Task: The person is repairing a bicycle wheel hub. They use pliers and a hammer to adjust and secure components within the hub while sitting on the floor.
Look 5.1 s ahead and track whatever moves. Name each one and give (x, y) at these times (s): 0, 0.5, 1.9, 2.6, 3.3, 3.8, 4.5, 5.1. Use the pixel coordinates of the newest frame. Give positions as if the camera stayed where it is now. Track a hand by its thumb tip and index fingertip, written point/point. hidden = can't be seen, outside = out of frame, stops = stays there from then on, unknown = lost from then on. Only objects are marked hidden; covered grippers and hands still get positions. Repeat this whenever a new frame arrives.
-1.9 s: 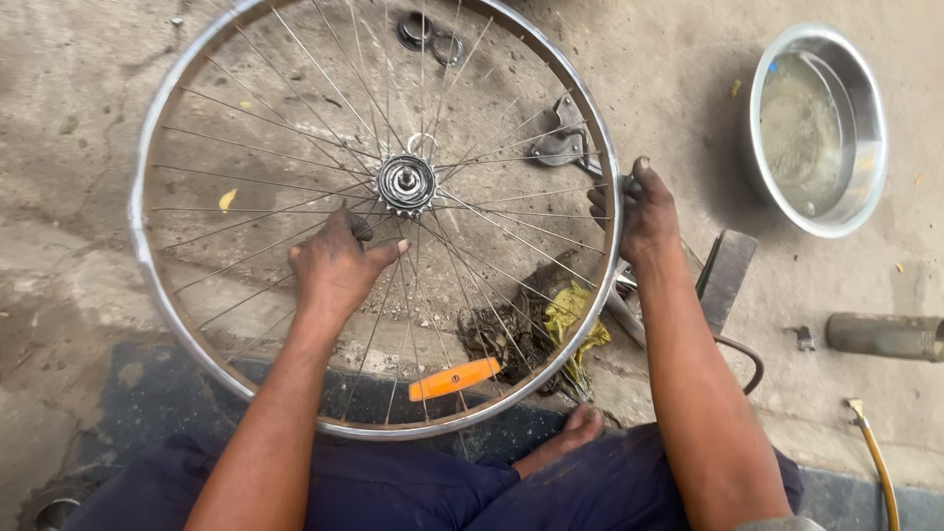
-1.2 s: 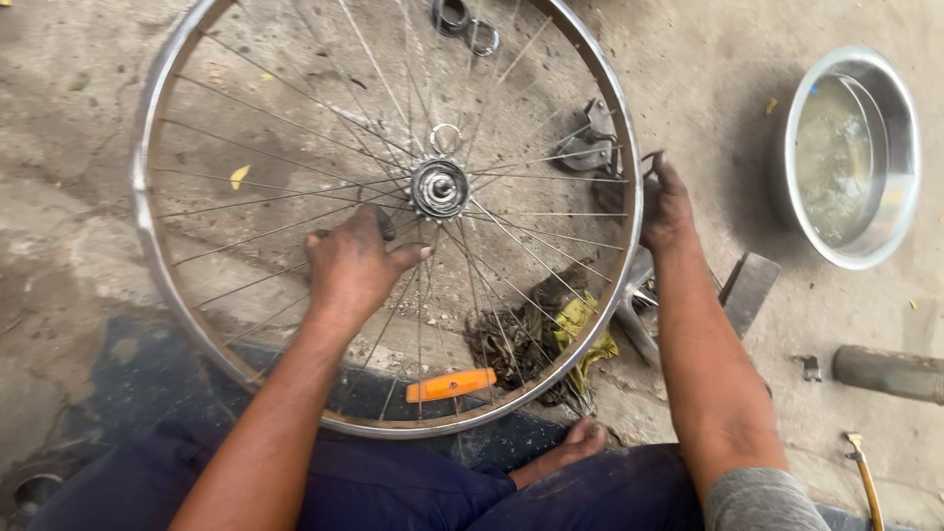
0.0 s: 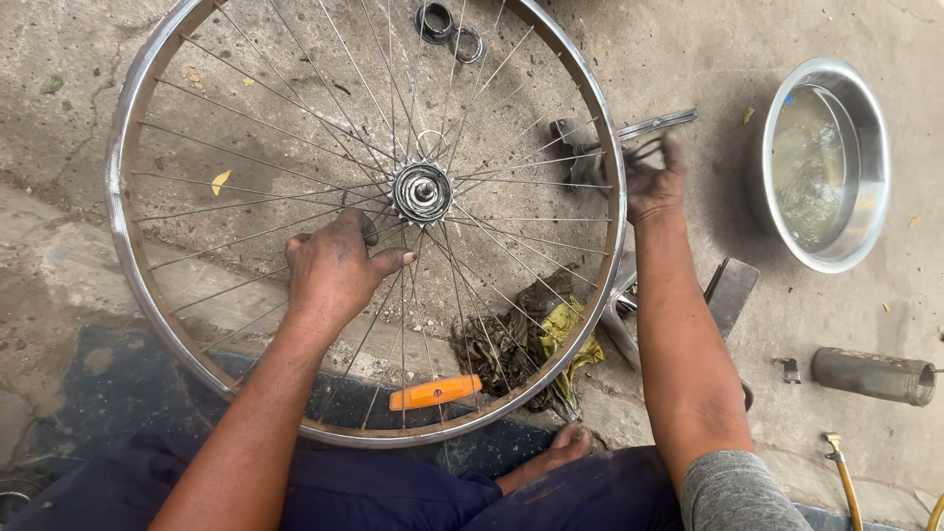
spoked bicycle wheel with orange reflector: (386, 198) (386, 205) (371, 209) stops
small thin metal tweezers: (647, 148) (655, 158) (475, 233) (466, 223) hidden hidden hidden hidden
left hand: (410, 261)/(362, 235) (413, 262)/(362, 231) (425, 281)/(407, 198) (426, 292)/(426, 208) (423, 300)/(411, 201) (422, 299)/(411, 201) (423, 290)/(409, 204) (424, 292)/(423, 214)
right hand: (663, 132)/(608, 152) (684, 149)/(643, 152) (463, 229)/(471, 208) (486, 222)/(479, 204) (458, 225)/(455, 198) (442, 221)/(454, 190) (434, 222)/(453, 191) (454, 219)/(454, 201)

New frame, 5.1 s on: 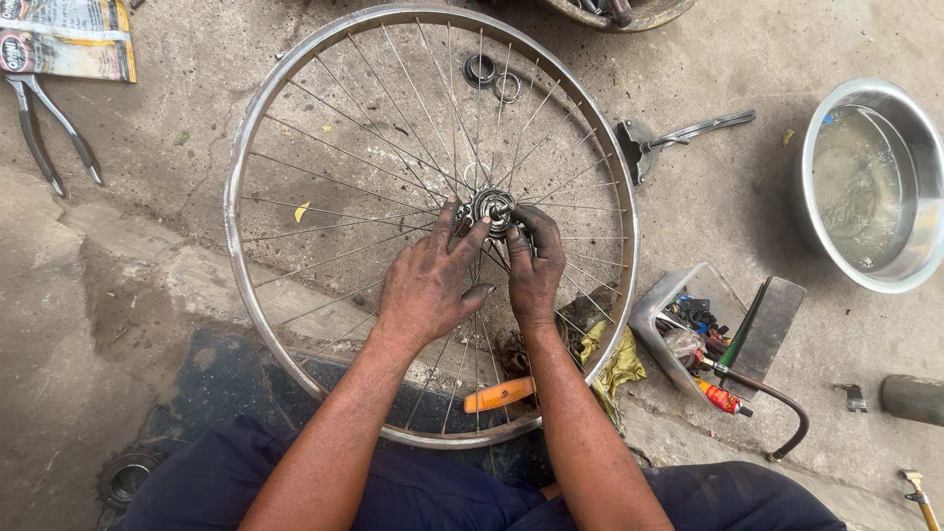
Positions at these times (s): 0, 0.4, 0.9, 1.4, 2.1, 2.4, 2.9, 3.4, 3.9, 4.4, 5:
left hand: (486, 294)/(485, 224) (487, 295)/(485, 226) (486, 295)/(485, 224) (487, 290)/(470, 214) (483, 290)/(486, 224) (484, 294)/(485, 223) (486, 293)/(486, 224) (483, 290)/(476, 217) (487, 280)/(468, 207) (497, 231)/(476, 187) (493, 231)/(475, 190)
right hand: (511, 229)/(511, 214) (502, 229)/(520, 199) (492, 237)/(513, 201) (490, 236)/(513, 199) (502, 233)/(514, 195) (497, 233)/(501, 199) (503, 229)/(506, 199) (504, 228)/(501, 200) (501, 225)/(501, 203) (517, 235)/(507, 203) (551, 224)/(545, 198)

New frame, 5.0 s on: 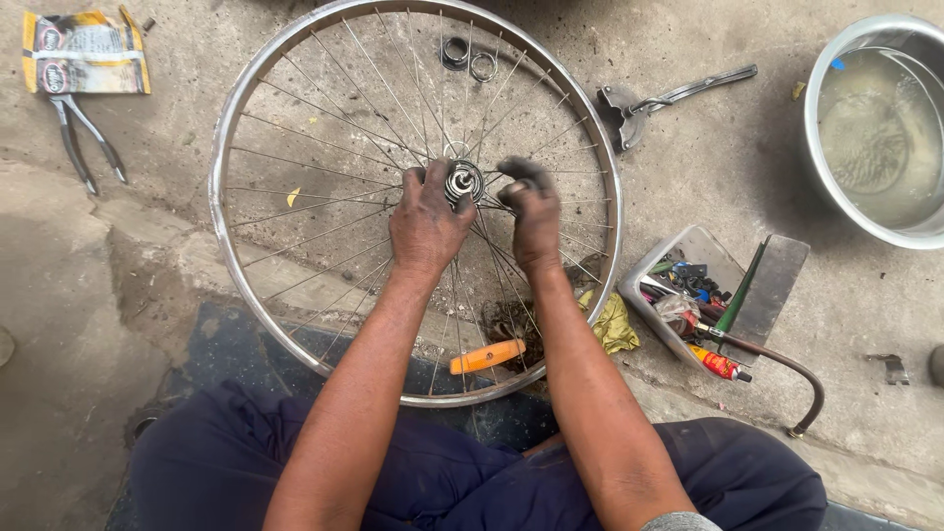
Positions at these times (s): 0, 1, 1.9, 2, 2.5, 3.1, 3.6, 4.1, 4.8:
left hand: (462, 201)/(441, 163) (468, 198)/(442, 162) (459, 218)/(437, 163) (459, 217)/(436, 161) (461, 219)/(436, 155) (459, 225)/(445, 162) (455, 222)/(444, 161) (455, 220)/(440, 162) (457, 203)/(444, 165)
right hand: (519, 191)/(511, 167) (471, 199)/(472, 160) (461, 201)/(477, 160) (460, 201)/(478, 158) (455, 205)/(473, 160) (464, 206)/(474, 158) stops

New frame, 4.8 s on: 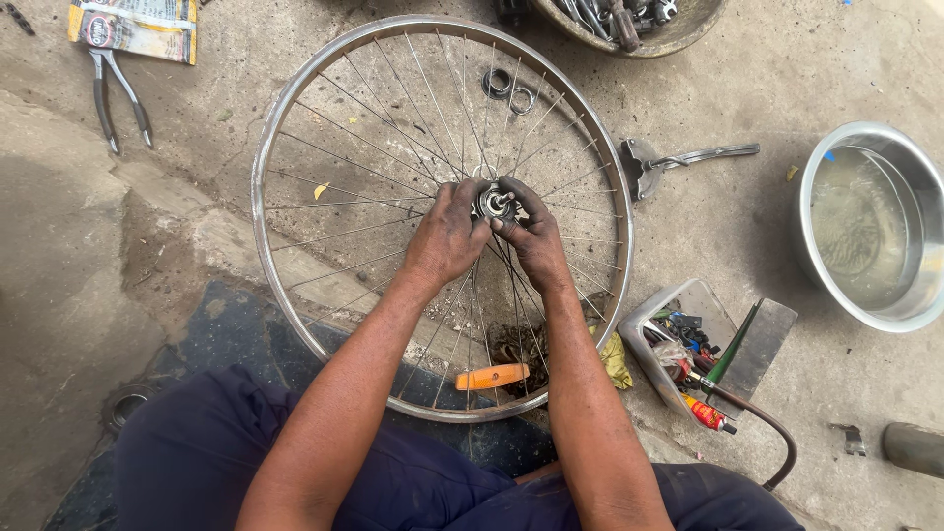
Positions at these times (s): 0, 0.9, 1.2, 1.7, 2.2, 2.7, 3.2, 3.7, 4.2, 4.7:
left hand: (485, 220)/(477, 182) (477, 188)/(464, 192) (477, 194)/(466, 187) (485, 207)/(469, 186) (475, 191)/(467, 189) (476, 188)/(464, 186) (482, 201)/(465, 189) (474, 192)/(464, 187) (479, 203)/(465, 187) (475, 194)/(464, 185)

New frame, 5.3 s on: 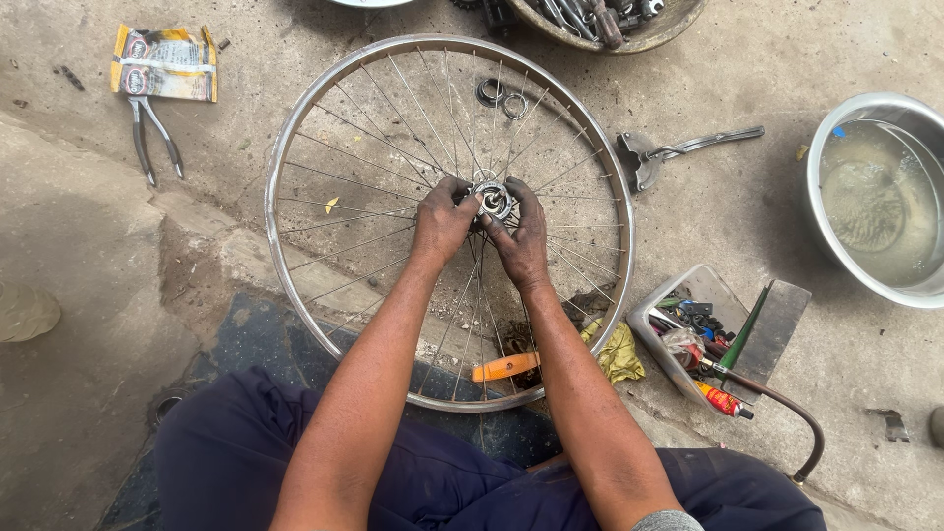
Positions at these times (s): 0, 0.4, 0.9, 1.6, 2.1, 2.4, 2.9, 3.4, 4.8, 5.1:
left hand: (474, 196)/(468, 192) (479, 200)/(466, 194) (477, 192)/(467, 192) (481, 207)/(464, 174) (477, 199)/(480, 181) (477, 200)/(478, 184) (470, 198)/(475, 184) (486, 217)/(480, 178) (482, 201)/(476, 179) (507, 212)/(508, 170)
right hand: (479, 218)/(506, 182) (480, 218)/(506, 184) (479, 219)/(503, 188) (486, 219)/(501, 181) (478, 215)/(501, 179) (483, 214)/(502, 175) (484, 217)/(500, 186) (496, 214)/(497, 177) (503, 198)/(503, 181) (524, 201)/(529, 179)

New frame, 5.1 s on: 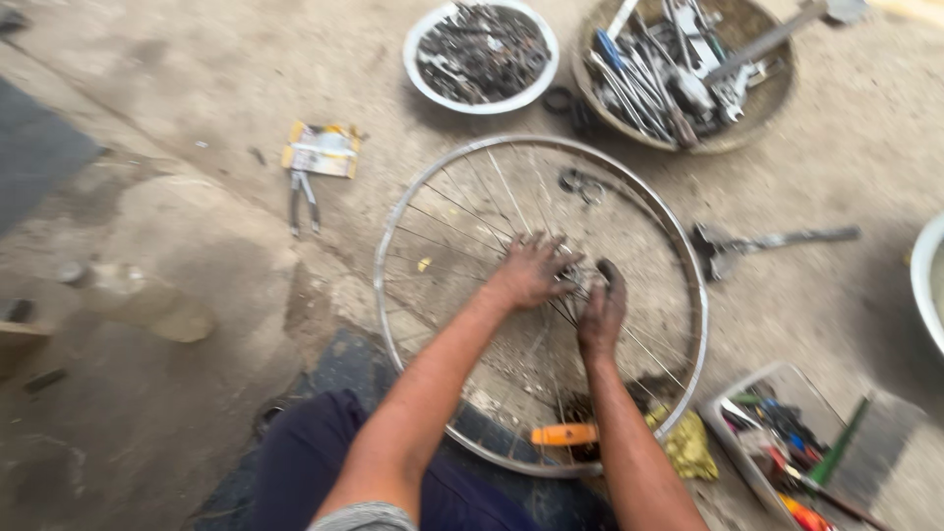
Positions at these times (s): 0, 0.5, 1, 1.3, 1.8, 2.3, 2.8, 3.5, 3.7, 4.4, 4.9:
spoked bicycle wheel with orange reflector: (546, 299) (556, 294) (561, 294) (558, 300) (560, 296) (562, 297) (561, 288) (557, 287) (556, 285) (555, 294) (556, 317)
left hand: (580, 289)/(584, 252) (587, 275)/(559, 240) (582, 281)/(566, 243) (583, 277)/(564, 239) (587, 277)/(560, 243) (579, 279)/(556, 244) (579, 273)/(549, 242) (579, 271)/(553, 241) (579, 271)/(548, 242) (583, 295)/(547, 246) (523, 417)/(516, 370)
right hand: (597, 280)/(604, 261) (605, 272)/(609, 263) (602, 269)/(607, 264) (602, 269)/(607, 264) (602, 269)/(609, 263) (602, 268)/(606, 263) (602, 263)/(605, 261) (598, 264)/(603, 260) (599, 262)/(603, 257) (588, 273)/(602, 258) (574, 346)/(611, 308)

